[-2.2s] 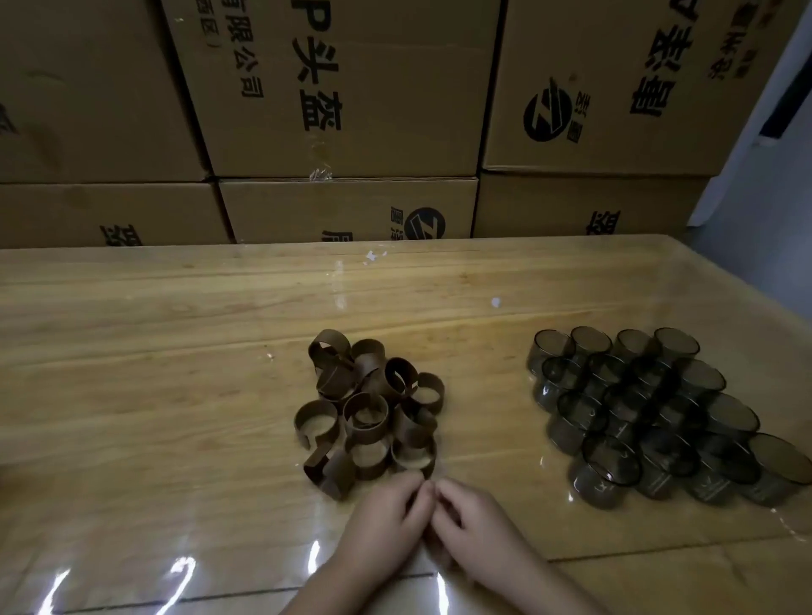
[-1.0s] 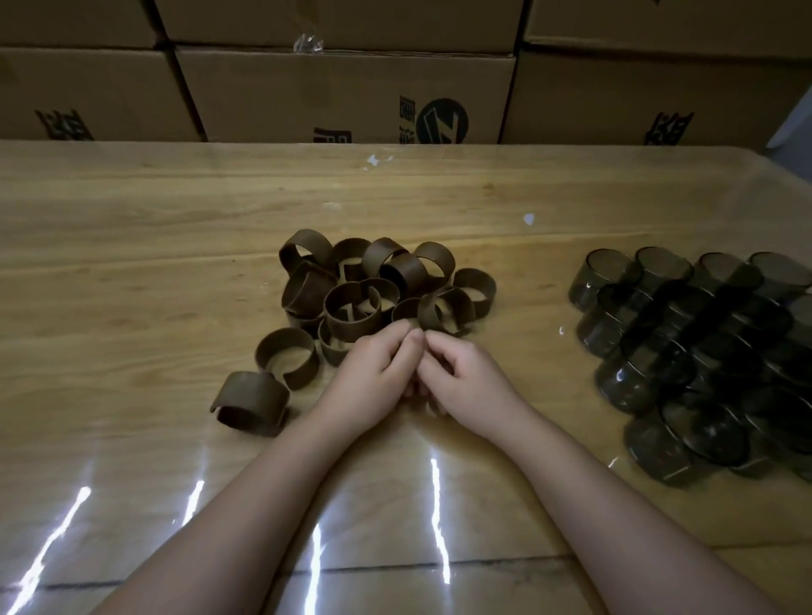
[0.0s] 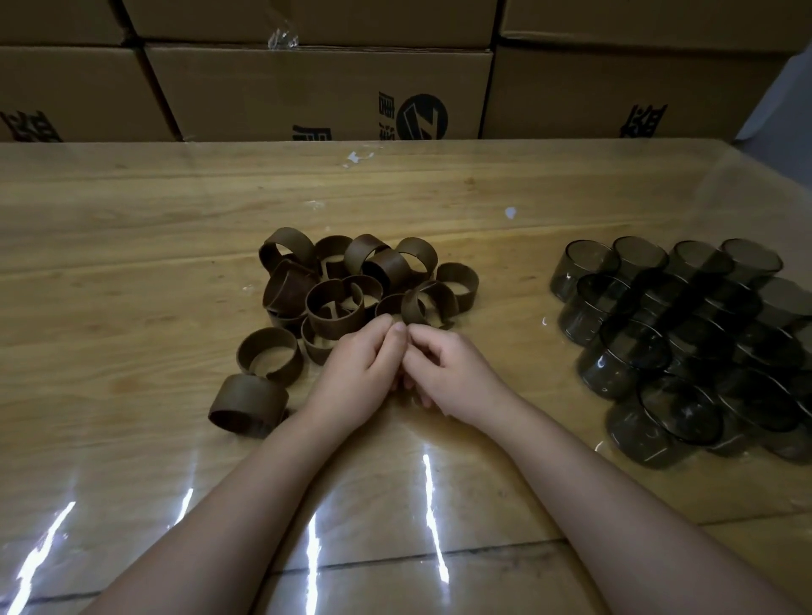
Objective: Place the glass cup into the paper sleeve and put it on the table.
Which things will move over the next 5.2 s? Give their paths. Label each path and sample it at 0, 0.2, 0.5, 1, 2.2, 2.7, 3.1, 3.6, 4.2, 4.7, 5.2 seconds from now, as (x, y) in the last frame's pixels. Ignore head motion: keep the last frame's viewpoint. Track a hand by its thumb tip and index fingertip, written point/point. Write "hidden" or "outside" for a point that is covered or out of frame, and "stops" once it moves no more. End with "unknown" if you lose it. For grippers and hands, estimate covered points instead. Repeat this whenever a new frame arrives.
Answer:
smoky glass cup: (664, 418) (664, 418) (664, 418) (664, 418) (664, 418) (662, 422) (611, 425) (410, 289) (402, 283) (415, 292) (404, 284)
left hand: (404, 322)/(413, 354) (403, 324)/(412, 356) (401, 325)/(409, 355) (401, 324)/(409, 352) (400, 326)/(407, 355) (411, 334)/(409, 367) (412, 334)/(410, 366) (403, 307)/(407, 281) (421, 324)/(368, 261) (427, 340)/(377, 265) (423, 332)/(367, 258)
right hand: (392, 341)/(394, 364) (392, 341)/(392, 365) (391, 342)/(393, 366) (390, 342)/(392, 365) (392, 345)/(395, 373) (688, 424)/(690, 417) (613, 452)/(613, 440) (435, 317)/(424, 309) (435, 308)/(433, 267) (463, 303)/(456, 255) (460, 289)/(433, 258)

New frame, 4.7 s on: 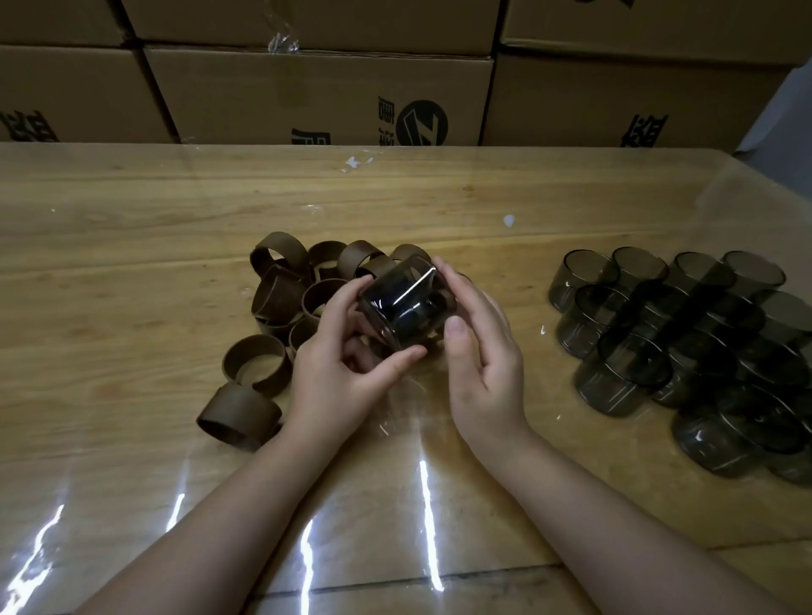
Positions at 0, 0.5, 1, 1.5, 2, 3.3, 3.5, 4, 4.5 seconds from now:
smoky glass cup: (407, 301) (397, 292) (394, 292) (421, 314) (395, 285) (443, 309) (438, 310) (426, 320) (430, 323)
left hand: (418, 352)/(368, 273) (415, 342)/(357, 265) (417, 340)/(348, 264) (424, 359)/(385, 270) (407, 345)/(347, 258) (397, 348)/(396, 306) (400, 346)/(396, 292) (405, 344)/(391, 283) (406, 338)/(400, 286)
right hand: (456, 313)/(450, 264) (453, 299)/(426, 267) (479, 299)/(448, 257) (456, 302)/(428, 269) (461, 304)/(431, 272) (454, 308)/(455, 280) (456, 302)/(453, 279) (428, 315)/(436, 283) (440, 312)/(442, 284)

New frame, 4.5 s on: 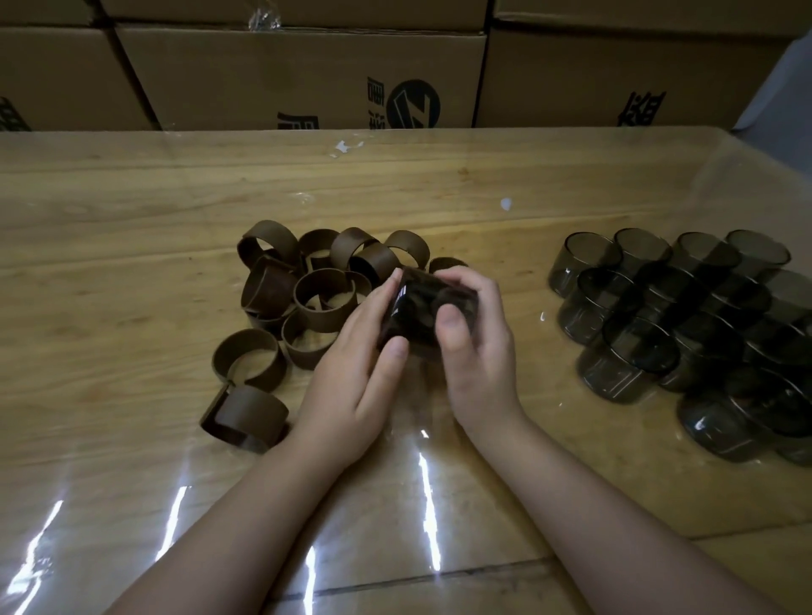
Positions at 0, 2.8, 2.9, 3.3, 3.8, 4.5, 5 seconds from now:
smoky glass cup: (429, 312) hidden (406, 315) (400, 316) (392, 318) (389, 324) (400, 332)
brown paper sleeve: (245, 417) (301, 333) (411, 289) (421, 323) (418, 332) (394, 333) (398, 333)
right hand: (440, 301)/(441, 270) (312, 291)/(289, 272) (428, 246)/(404, 221) (438, 291)/(419, 269) (423, 293)/(399, 280) (403, 310)/(391, 272) (443, 289)/(403, 280)

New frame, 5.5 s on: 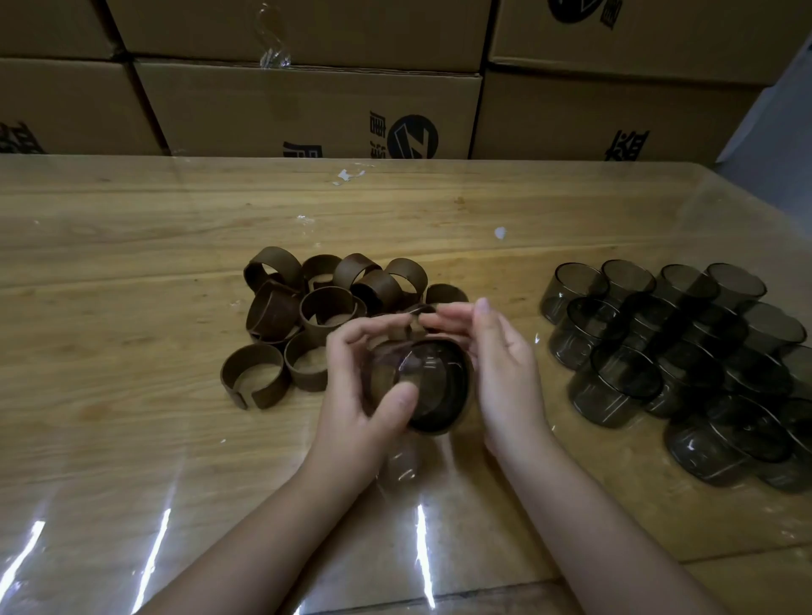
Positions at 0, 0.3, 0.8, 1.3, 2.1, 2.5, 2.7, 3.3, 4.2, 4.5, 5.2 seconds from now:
smoky glass cup: (420, 380) (398, 350) (405, 346) (412, 352) (390, 317) (393, 323) (403, 332) (402, 334) (401, 315) stops
brown paper sleeve: (414, 378) (398, 351) (405, 343) (412, 344) (390, 301) (393, 319) (403, 331) (402, 330) (401, 310) stops
left hand: (415, 378)/(398, 318) (361, 329)/(390, 308) (373, 315)/(407, 308) (380, 322)/(407, 307) (350, 312)/(405, 305) (369, 318)/(379, 279) (384, 331)/(386, 282) (382, 330)/(389, 287) (390, 339)/(359, 283) (392, 354)/(353, 283) (390, 349)/(352, 279)
right hand: (479, 295)/(436, 309) (423, 317)/(391, 312) (440, 324)/(416, 296) (438, 325)/(417, 287) (400, 354)/(419, 281) (409, 347)/(416, 279) (425, 329)/(421, 280) (424, 327)/(415, 293) (413, 340)/(433, 280) stops

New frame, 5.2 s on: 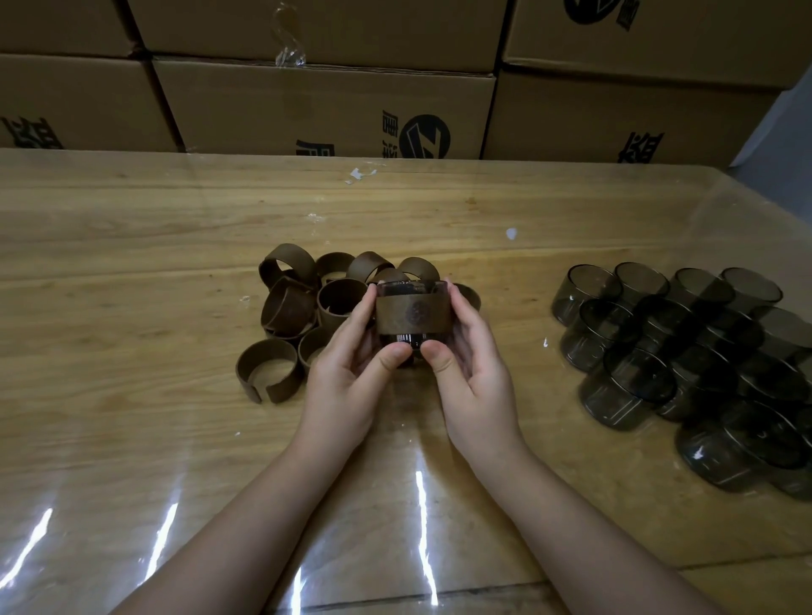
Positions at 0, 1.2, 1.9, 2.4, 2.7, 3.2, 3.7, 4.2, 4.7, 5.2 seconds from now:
smoky glass cup: (414, 316) (404, 303) (414, 330) (403, 319) (398, 315) (345, 229) (246, 201) (292, 212) (288, 218) (288, 218)
brown paper sleeve: (414, 313) (405, 318) (414, 333) (404, 322) (401, 318) (349, 244) (249, 208) (294, 220) (289, 226) (289, 226)
left hand: (404, 347)/(367, 276) (408, 342)/(366, 289) (423, 363)/(382, 284) (420, 360)/(371, 286) (411, 354)/(367, 284) (366, 268)/(309, 215) (255, 204)/(218, 193) (291, 227)/(262, 200) (258, 236)/(246, 216) (431, 328)/(450, 324)
right hand: (422, 338)/(444, 283) (412, 349)/(440, 283) (429, 359)/(436, 281) (426, 354)/(435, 281) (416, 359)/(427, 287) (442, 330)/(449, 296) (452, 323)/(442, 314) (451, 325)/(439, 317) (450, 327)/(437, 320) (450, 330)/(435, 328)

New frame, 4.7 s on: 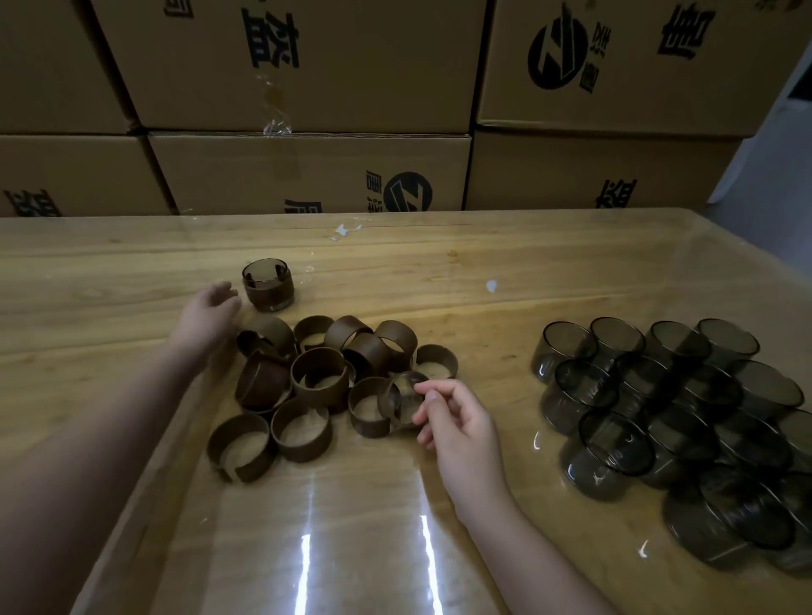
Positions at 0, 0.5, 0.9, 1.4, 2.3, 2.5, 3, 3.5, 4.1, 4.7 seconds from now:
smoky glass cup: (608, 455) (608, 455) (608, 455) (567, 440) (490, 411) (423, 400) (395, 387) (381, 381) (373, 375) (413, 394)
left hand: (241, 302)/(231, 281) (395, 410)/(411, 409) (396, 409)/(411, 423) (388, 402)/(406, 423) (391, 402)/(404, 414) (418, 428)/(400, 372) (397, 414)/(371, 381) (391, 396)/(358, 384) (403, 407)/(336, 358) (424, 426)/(379, 352)
right hand: (426, 394)/(411, 389) (425, 398)/(410, 397) (422, 402)/(408, 405) (531, 388)/(551, 378) (477, 401)/(470, 374) (447, 404)/(424, 386) (452, 392)/(447, 342) (429, 390)/(414, 353) (428, 393)/(415, 350) (461, 382)/(437, 342)

